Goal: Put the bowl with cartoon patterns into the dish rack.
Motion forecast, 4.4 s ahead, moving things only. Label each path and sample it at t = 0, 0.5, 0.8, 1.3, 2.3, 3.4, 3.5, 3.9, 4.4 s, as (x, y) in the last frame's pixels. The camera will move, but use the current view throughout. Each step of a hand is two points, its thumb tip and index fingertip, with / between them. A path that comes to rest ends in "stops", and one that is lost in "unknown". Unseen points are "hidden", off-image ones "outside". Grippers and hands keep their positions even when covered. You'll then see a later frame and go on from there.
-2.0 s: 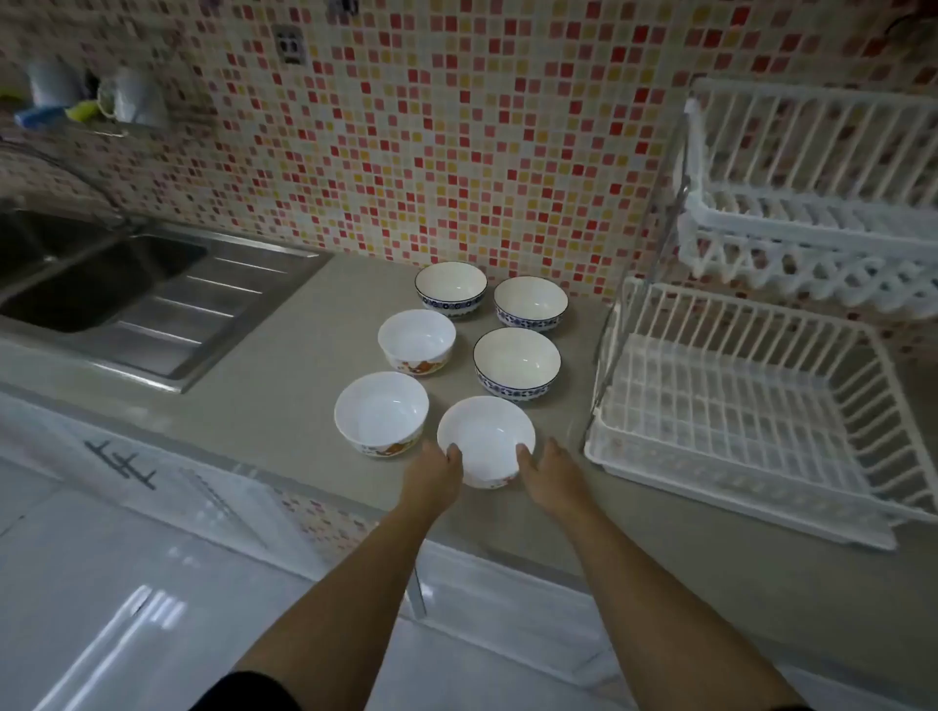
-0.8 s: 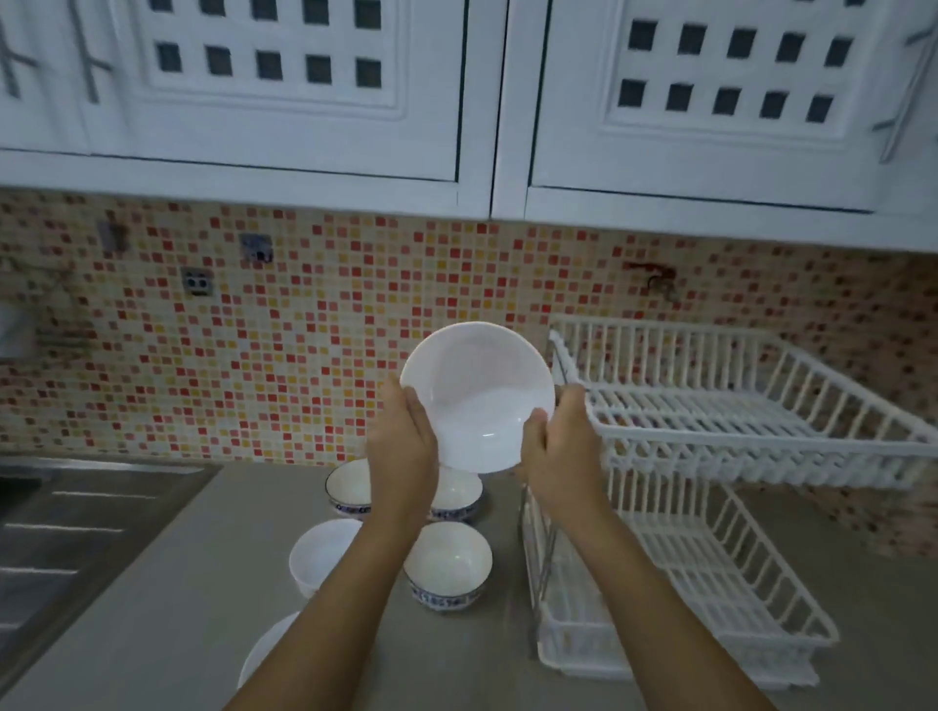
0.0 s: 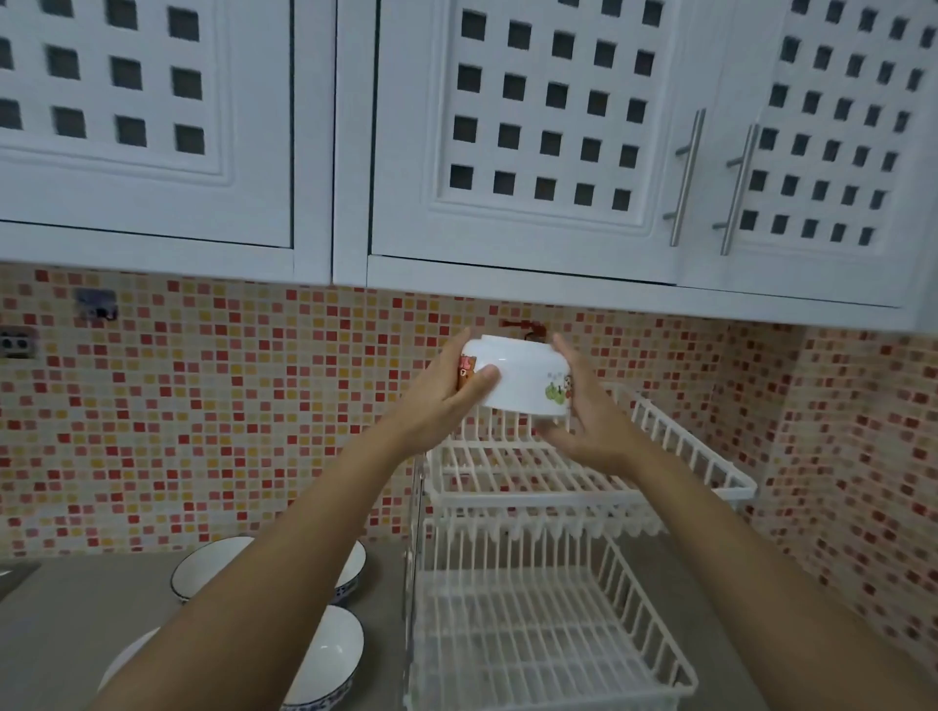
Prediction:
white bowl with cartoon bears: (514, 377) (519, 424) (509, 439) (505, 445) (496, 458) stops
white bowl with cartoon bears: outside outside outside outside outside (124, 694) (150, 634) (323, 400) (523, 360)
left hand: (493, 365)/(475, 327) (516, 440)/(495, 387) (503, 459)/(487, 408) (497, 470)/(487, 413) (158, 491)/(137, 471) outside/(26, 706) (58, 647)/(70, 623) (262, 396)/(262, 372) (499, 388)/(490, 341)
right hand: (534, 416)/(547, 334) (526, 462)/(524, 398) (519, 474)/(513, 421) (521, 477)/(507, 404) (202, 499)/(230, 448) (205, 682)/(209, 660) (231, 623)/(237, 593) (384, 396)/(388, 380) (562, 377)/(561, 340)

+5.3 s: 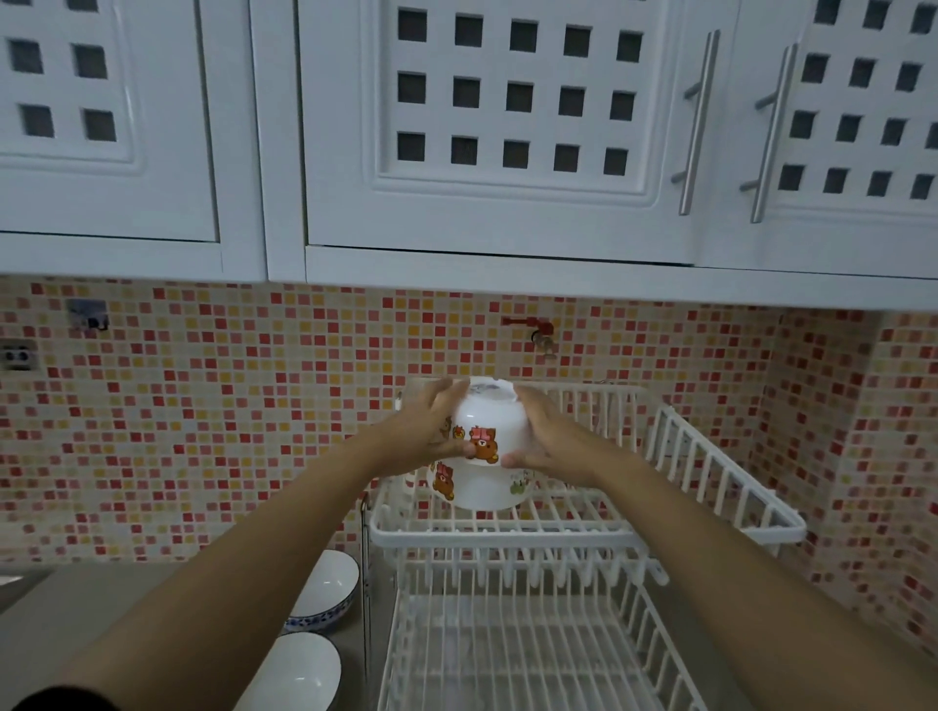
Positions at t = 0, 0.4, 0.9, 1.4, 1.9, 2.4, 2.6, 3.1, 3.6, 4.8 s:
white bowl with cartoon bears: (488, 427) (483, 448) stops
white bowl with cartoon bears: outside outside outside outside outside (126, 698) (113, 648) (161, 421) (425, 356) (490, 456)
left hand: (479, 448)/(467, 381) (473, 468)/(462, 412) (458, 413)/(444, 373) (229, 406)/(215, 392) (74, 617)/(48, 629) outside/(56, 700) (54, 675)/(52, 647) (102, 417)/(110, 384) (362, 340)/(391, 336) (460, 508)/(458, 403)
right hand: (497, 460)/(509, 383) (495, 477)/(503, 406) (478, 438)/(494, 373) (242, 416)/(271, 375) (154, 627)/(204, 583) (175, 695)/(197, 671) (162, 647)/(187, 614) (237, 425)/(245, 375) (471, 376)/(465, 320) (512, 521)/(510, 412)

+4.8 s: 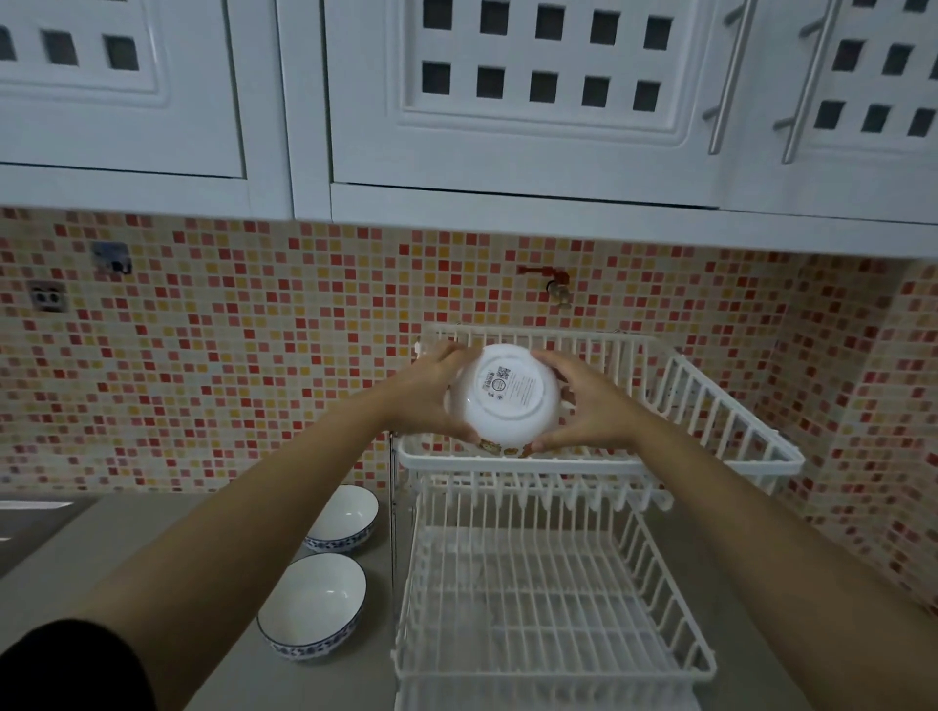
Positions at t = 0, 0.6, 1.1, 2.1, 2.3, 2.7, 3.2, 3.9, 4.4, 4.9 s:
blue and white floral bowl: (312, 605) (312, 605) (312, 605) (312, 602) (313, 602) (269, 530) (191, 398) (630, 327) (657, 339) (639, 390)
left hand: (480, 440)/(477, 344) (479, 402)/(465, 336) (315, 333)/(301, 306) (272, 617)/(257, 623) (262, 630)/(261, 626) (226, 558)/(228, 528) (156, 371)/(180, 368) (622, 378)/(625, 255) (649, 381)/(652, 300) (622, 424)/(627, 356)
right hand: (528, 452)/(527, 354) (519, 415)/(536, 332) (345, 330)/(374, 291) (340, 623)/(366, 616) (342, 629)/(358, 625) (317, 557)/(331, 526) (266, 385)/(263, 329) (670, 332)/(659, 267) (676, 381)/(669, 293) (663, 425)/(645, 369)

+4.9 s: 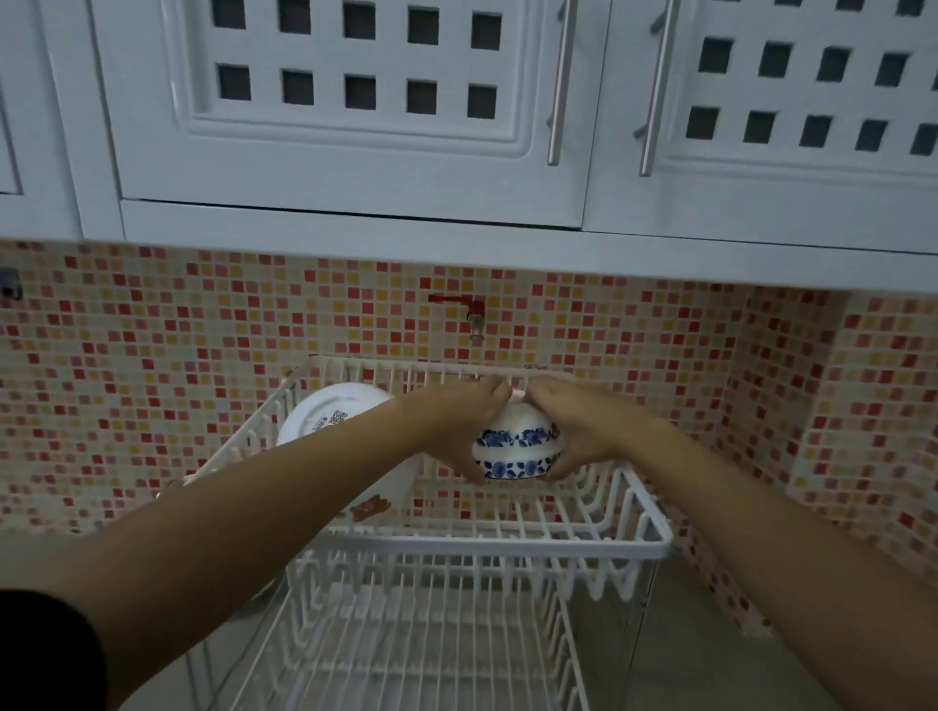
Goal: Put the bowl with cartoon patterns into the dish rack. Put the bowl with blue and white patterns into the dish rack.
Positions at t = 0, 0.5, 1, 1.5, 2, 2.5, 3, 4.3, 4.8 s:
blue and white floral bowl: (514, 438) (515, 456) (512, 465) (498, 474) stops
blue and white floral bowl: (227, 573) (227, 573) (227, 573) (227, 573) (227, 573) (227, 573) (216, 567) (89, 357) (359, 341)
left hand: (488, 481)/(506, 397) (482, 501)/(503, 414) (485, 502)/(500, 409) (491, 449)/(495, 368) (168, 386)/(168, 332) outside (152, 571)/(153, 596) outside/(15, 341) (280, 368)/(294, 351)
right hand: (543, 481)/(530, 413) (537, 500)/(523, 417) (544, 512)/(517, 410) (543, 446)/(522, 362) (201, 412)/(246, 341) (43, 507)/(109, 461) (217, 566)/(261, 561) (116, 391)/(155, 362) (394, 372)/(398, 369)

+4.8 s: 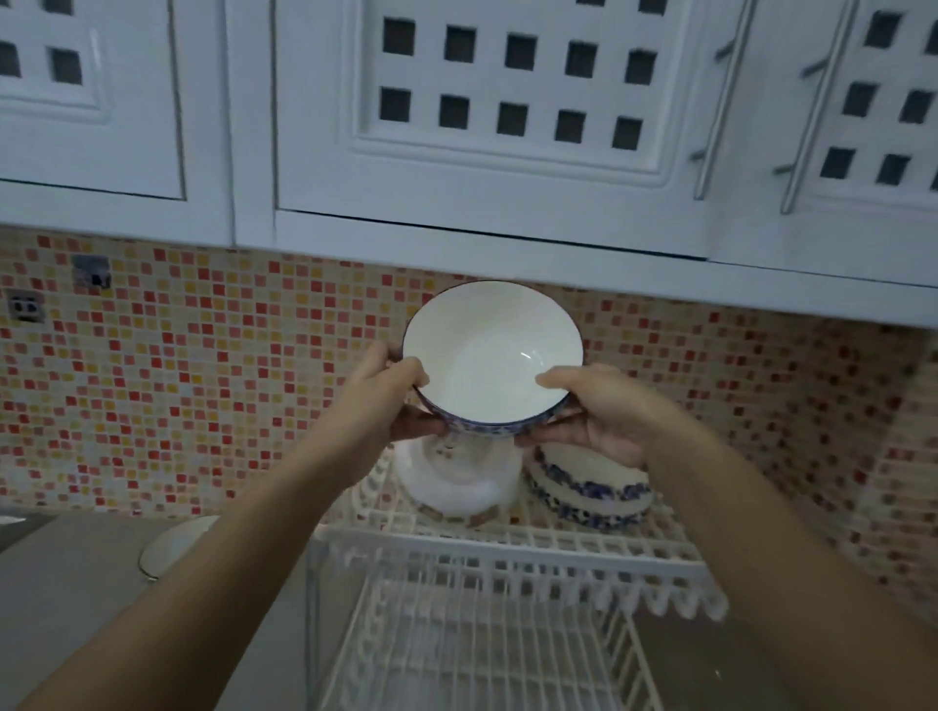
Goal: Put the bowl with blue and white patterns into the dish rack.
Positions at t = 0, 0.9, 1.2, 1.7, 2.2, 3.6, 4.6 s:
blue and white floral bowl: (492, 356) (630, 391) (646, 370) (631, 412) (607, 438) (592, 461) (592, 461)
left hand: (422, 379)/(428, 363) (608, 305)/(624, 354) (640, 351)/(615, 345) (612, 444)/(622, 357) (586, 465)/(595, 387) (346, 410)/(350, 362) (142, 556)/(126, 568)
right hand: (530, 389)/(526, 385) (678, 409)/(664, 349) (693, 441)/(670, 331) (676, 462)/(643, 368) (636, 475)/(617, 387) (386, 463)/(408, 382) (208, 543)/(247, 541)

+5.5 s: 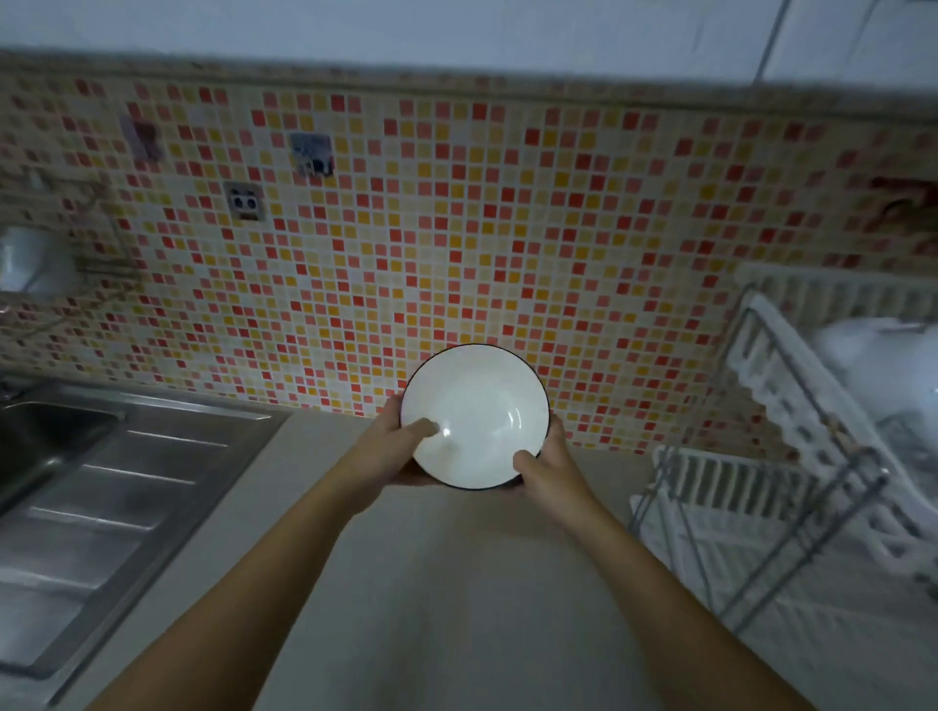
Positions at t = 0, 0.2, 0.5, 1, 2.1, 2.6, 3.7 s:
blue and white patterned bowl: (475, 416) (545, 401) outside outside hidden outside outside
left hand: (436, 418)/(423, 386) (463, 370)/(464, 332) (677, 339)/(688, 290) outside outside outside outside
right hand: (519, 457)/(527, 398) (598, 448)/(611, 375) (871, 431)/outside outside outside outside outside

